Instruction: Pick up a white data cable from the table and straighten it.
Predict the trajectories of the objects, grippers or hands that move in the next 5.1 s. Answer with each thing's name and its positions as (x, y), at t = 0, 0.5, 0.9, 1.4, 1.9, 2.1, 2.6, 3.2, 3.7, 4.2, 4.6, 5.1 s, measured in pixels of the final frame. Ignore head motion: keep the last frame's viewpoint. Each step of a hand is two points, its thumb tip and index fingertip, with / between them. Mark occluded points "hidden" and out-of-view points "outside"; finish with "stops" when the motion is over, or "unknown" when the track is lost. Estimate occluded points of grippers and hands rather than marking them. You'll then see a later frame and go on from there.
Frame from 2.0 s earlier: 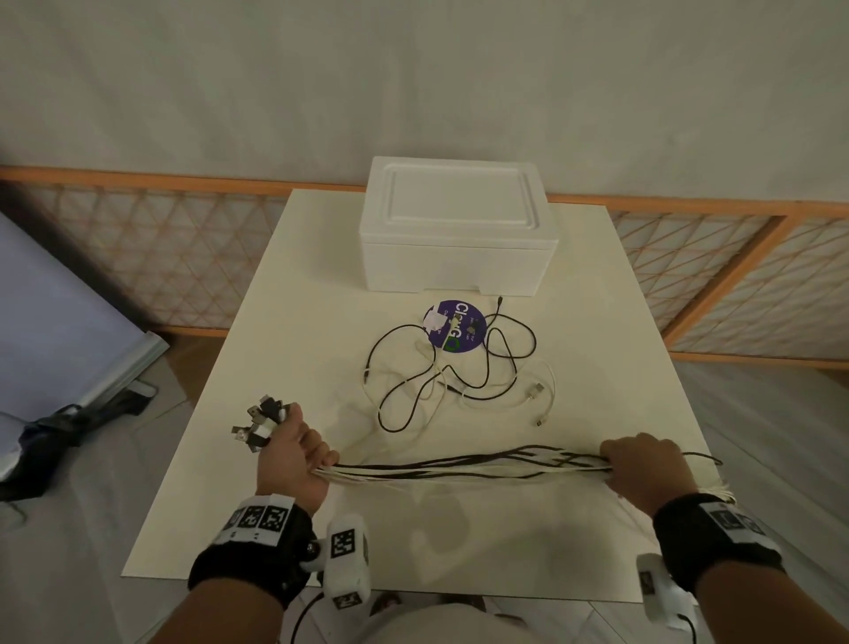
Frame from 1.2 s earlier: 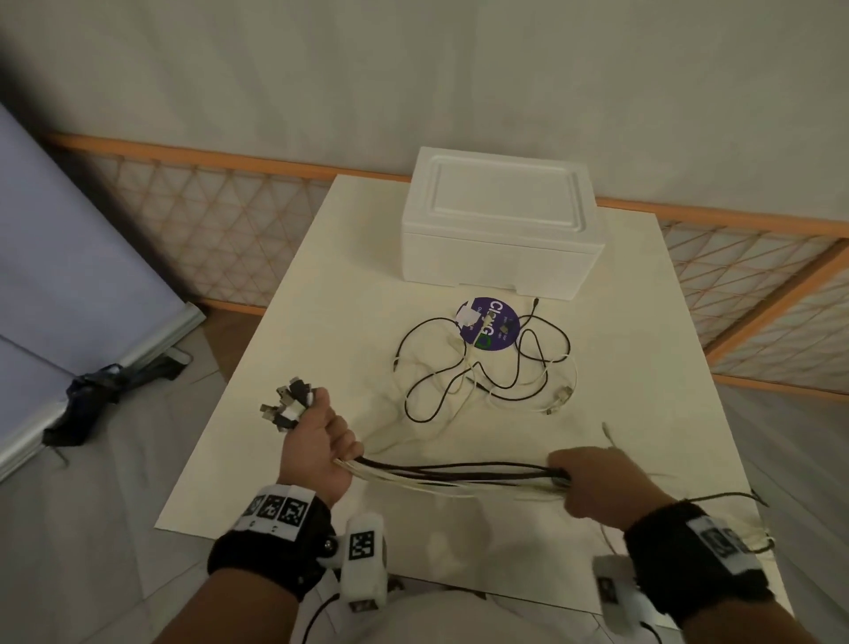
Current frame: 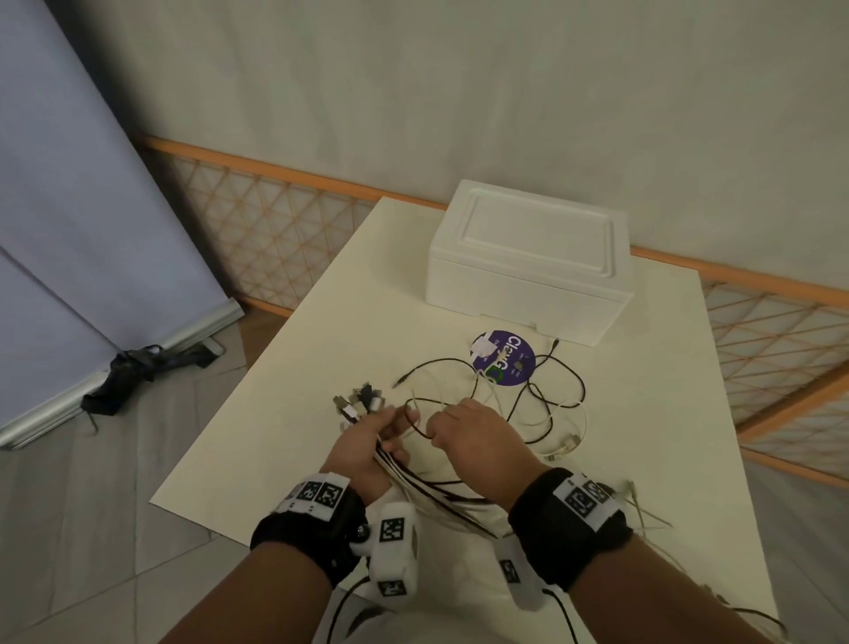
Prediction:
bundle of black and white cables: (444, 501) (478, 472) (474, 460) (473, 476) (466, 474) (463, 472) (422, 465) (412, 463) (401, 443) (397, 445) (399, 449) (407, 436)
long black data cable: (458, 402) (518, 429) (535, 419) (480, 391) (489, 427) (490, 436) (380, 362) (339, 401) (410, 360) (353, 348) (355, 358) (373, 326)
left hand: (395, 408)/(409, 412) (393, 368)/(404, 365) (377, 354)/(385, 350) (435, 367)/(445, 363) (404, 364)/(420, 368) (398, 362)/(412, 378) (370, 366)/(372, 392) (375, 401)/(367, 398) (316, 348)/(299, 364) (408, 363)/(400, 354) (402, 359)/(389, 358) (376, 339)/(375, 343)
right hand: (445, 452)/(439, 449) (561, 448)/(544, 448) (596, 447)/(592, 453) (457, 406)/(454, 395) (482, 439)/(482, 441) (481, 437)/(486, 436) (416, 393)/(418, 393) (391, 432)/(388, 427) (481, 386)/(481, 386) (411, 342)/(398, 340) (411, 361)/(391, 347) (420, 354)/(434, 365)

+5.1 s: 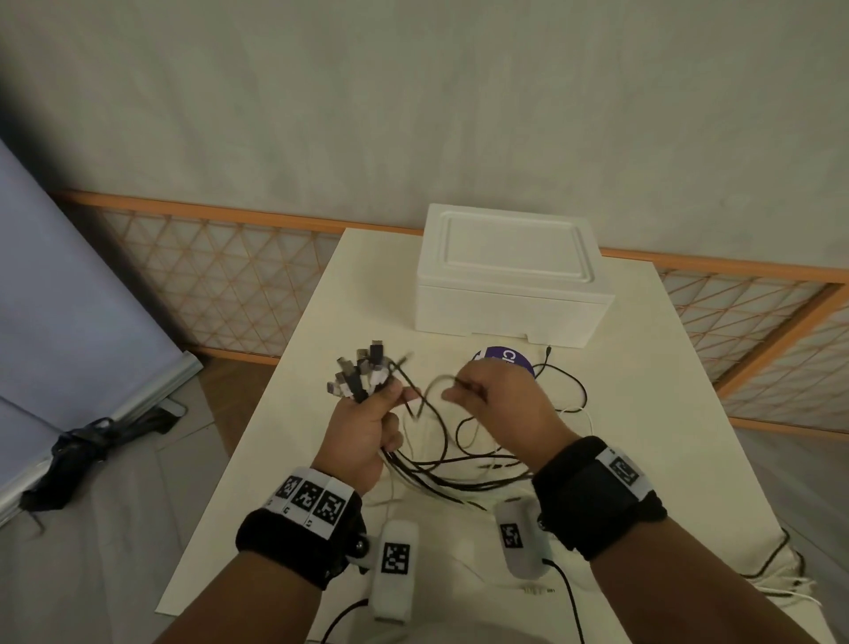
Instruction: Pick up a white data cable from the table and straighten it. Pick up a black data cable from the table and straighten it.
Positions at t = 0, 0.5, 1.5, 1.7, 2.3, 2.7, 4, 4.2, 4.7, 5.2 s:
bundle of black and white cables: (448, 478) (445, 450) (462, 473) (474, 456) (481, 479) (474, 497) (455, 486) (457, 499) (473, 513) (469, 503)
long black data cable: (444, 382) (440, 377) (522, 323) (547, 321) (486, 398) (451, 448) hidden hidden hidden hidden
white data cable: hidden hidden hidden hidden hidden hidden (578, 457) (578, 457) (578, 457) (625, 470)
left hand: (396, 381)/(397, 387) (340, 363)/(337, 370) (459, 383)/(455, 375) (459, 363)/(449, 363) (410, 378)/(394, 391) (400, 407)/(383, 420) (392, 384)/(369, 407) (333, 410)/(315, 439) (336, 427)/(321, 454) (319, 412)/(307, 445)
right hand: (446, 389)/(461, 398) (531, 376)/(535, 378) (480, 299)/(479, 314) (491, 335)/(484, 311) (581, 352)/(563, 346) (632, 428)/(634, 383) (477, 498)/(476, 497) (532, 519)/(534, 510) (564, 506)/(568, 475) (651, 458)/(631, 446)

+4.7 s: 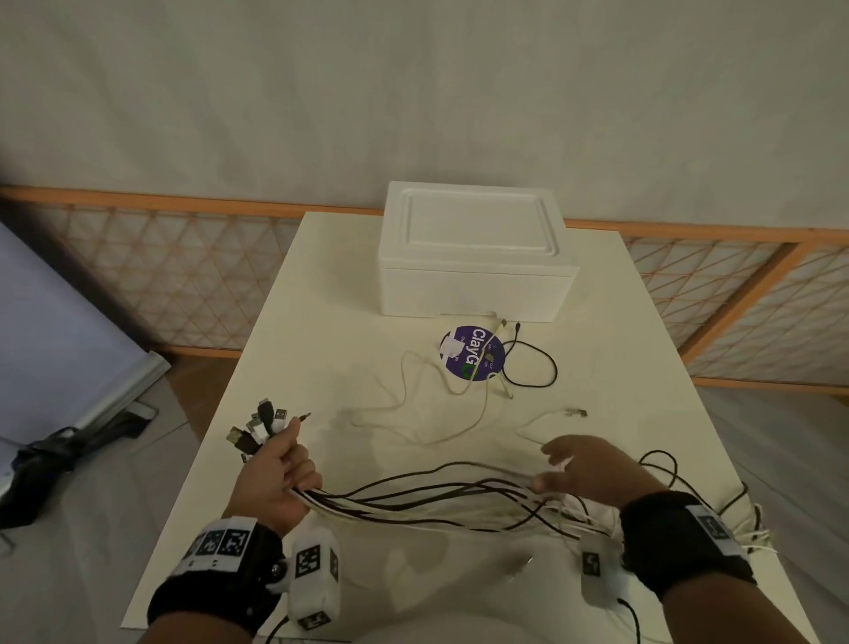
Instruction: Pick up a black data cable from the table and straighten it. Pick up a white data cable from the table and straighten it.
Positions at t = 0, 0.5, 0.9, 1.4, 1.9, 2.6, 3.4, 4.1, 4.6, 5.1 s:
bundle of black and white cables: (444, 497) (440, 488) (434, 494) (428, 492) (395, 516) (417, 504) (391, 513) (434, 482) (434, 491) (407, 489)
white data cable: (537, 422) (591, 442) (588, 402) (524, 390) (357, 443) (435, 447) (363, 492) hidden hidden hidden
left hand: (298, 422)/(282, 452) (279, 408)/(265, 444) (265, 424)/(251, 459) (299, 397)/(315, 416) (341, 411)/(363, 405) (329, 402)/(329, 430) (351, 415)/(336, 430) (263, 421)/(239, 453) (318, 407)/(312, 420) (319, 408)/(324, 433)
right hand: (532, 483)/(538, 450) (618, 427)/(600, 416) (631, 405)/(621, 395) (538, 352)/(513, 343) (393, 479)/(372, 461) (473, 427)/(465, 428) (402, 547)/(382, 479) (605, 492)/(597, 482) (525, 465)/(535, 423) (425, 513)/(426, 493)

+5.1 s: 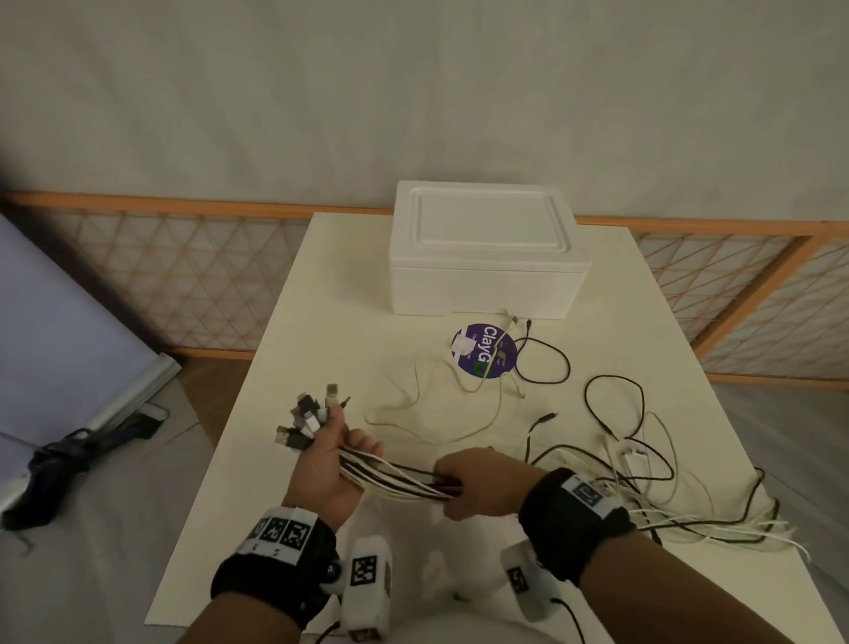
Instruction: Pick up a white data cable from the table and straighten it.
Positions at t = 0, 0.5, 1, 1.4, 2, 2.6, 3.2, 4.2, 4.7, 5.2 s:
bundle of black and white cables: (424, 486) (436, 484) (440, 479) (423, 476) (435, 481) (425, 492) (461, 473) (520, 468) (518, 479) (522, 466)
white data cable: (411, 405) (417, 402) (420, 419) (434, 397) (512, 456) hidden hidden hidden hidden hidden
left hand: (336, 406)/(342, 431) (358, 416)/(342, 434) (382, 380)/(375, 397) (278, 424)/(274, 440) (264, 411)/(270, 449) (351, 389)/(345, 410) (342, 399)/(337, 426) (381, 360)/(375, 409) (332, 403)/(315, 448) (351, 375)/(357, 421)
right hand: (443, 510)/(444, 490) (494, 382)/(492, 391) (412, 424)/(410, 417) (523, 347)/(520, 352) (590, 428)/(619, 373) (415, 479)/(416, 466) (552, 393)/(576, 429) (550, 510)/(536, 456) (720, 441)/(709, 440) (654, 372)/(678, 373)

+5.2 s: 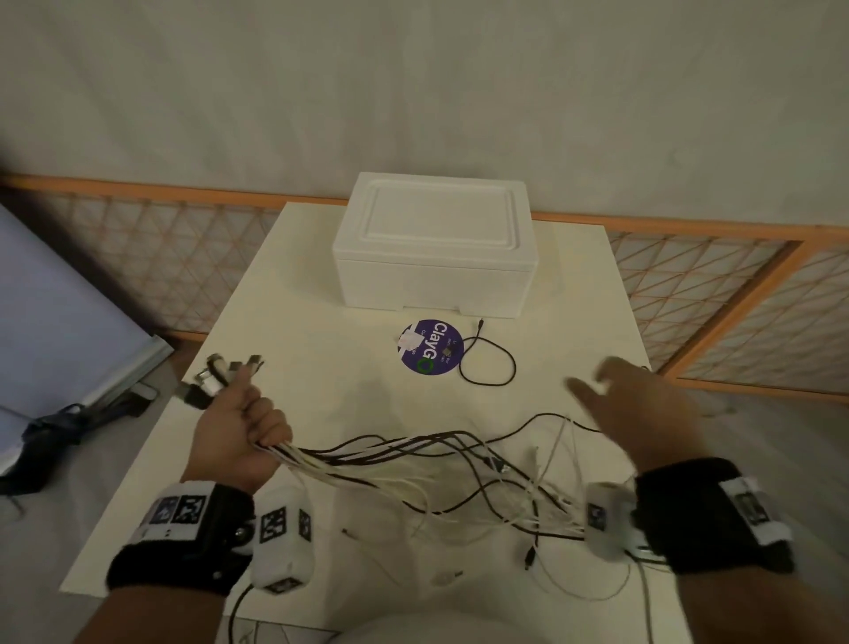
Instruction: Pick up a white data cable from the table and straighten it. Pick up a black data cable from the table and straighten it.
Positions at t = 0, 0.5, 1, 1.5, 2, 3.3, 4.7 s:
bundle of black and white cables: (418, 465) (423, 441) (426, 446) (407, 451) (417, 444) (379, 482) (323, 395)
short black data cable: (507, 382) (507, 382) (507, 382) (401, 315) (416, 413) hidden hidden
left hand: (252, 366)/(241, 411) (244, 340)/(247, 388) (301, 365)/(309, 399) (360, 369)/(367, 383) (336, 369)/(337, 371) (408, 427)/(399, 443) (234, 331)/(285, 321)
right hand: (565, 378)/(597, 379) (529, 475)/(518, 464) (474, 364)/(488, 357) (423, 335)/(419, 343) (458, 393)/(463, 401) (307, 424)/(288, 357) (325, 411)/(334, 393)

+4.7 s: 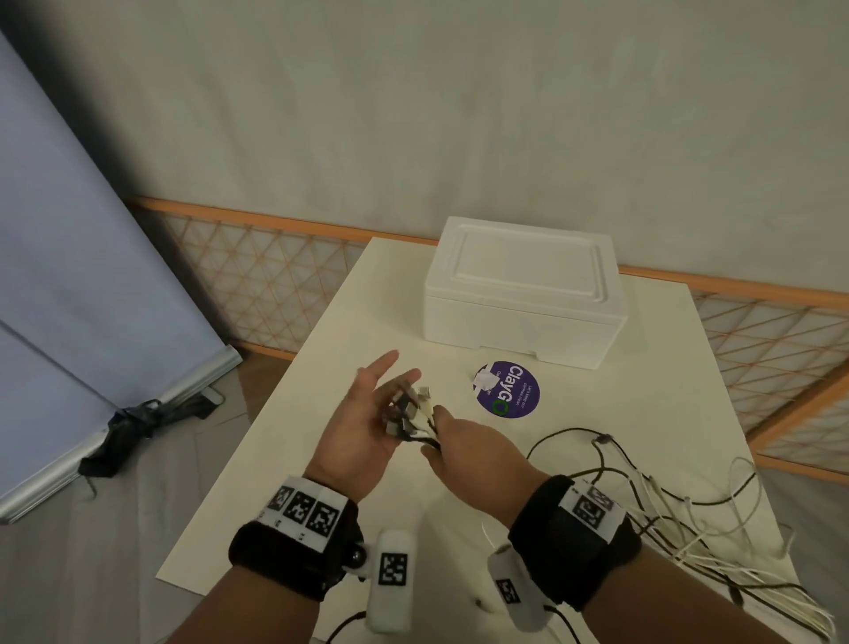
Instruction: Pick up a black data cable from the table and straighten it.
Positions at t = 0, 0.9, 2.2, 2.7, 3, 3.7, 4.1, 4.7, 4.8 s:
bundle of black and white cables: (422, 425) (360, 402) (363, 405) (379, 397) (374, 393) (375, 406) (371, 378) (370, 437) (377, 444)
left hand: (369, 358)/(398, 351) (314, 343)/(358, 339) (348, 376)/(352, 381) (366, 396)/(372, 401) (367, 393)/(364, 402) (354, 357)/(375, 347) (342, 406)/(345, 355) (345, 368)/(360, 366) (326, 354)/(347, 368)
right hand: (424, 441)/(431, 424) (358, 410)/(366, 397) (359, 420)/(361, 378) (365, 421)/(373, 381) (365, 413)/(370, 373) (354, 414)/(361, 390) (355, 403)/(358, 381) (279, 408)/(305, 358) (304, 427)/(330, 357)

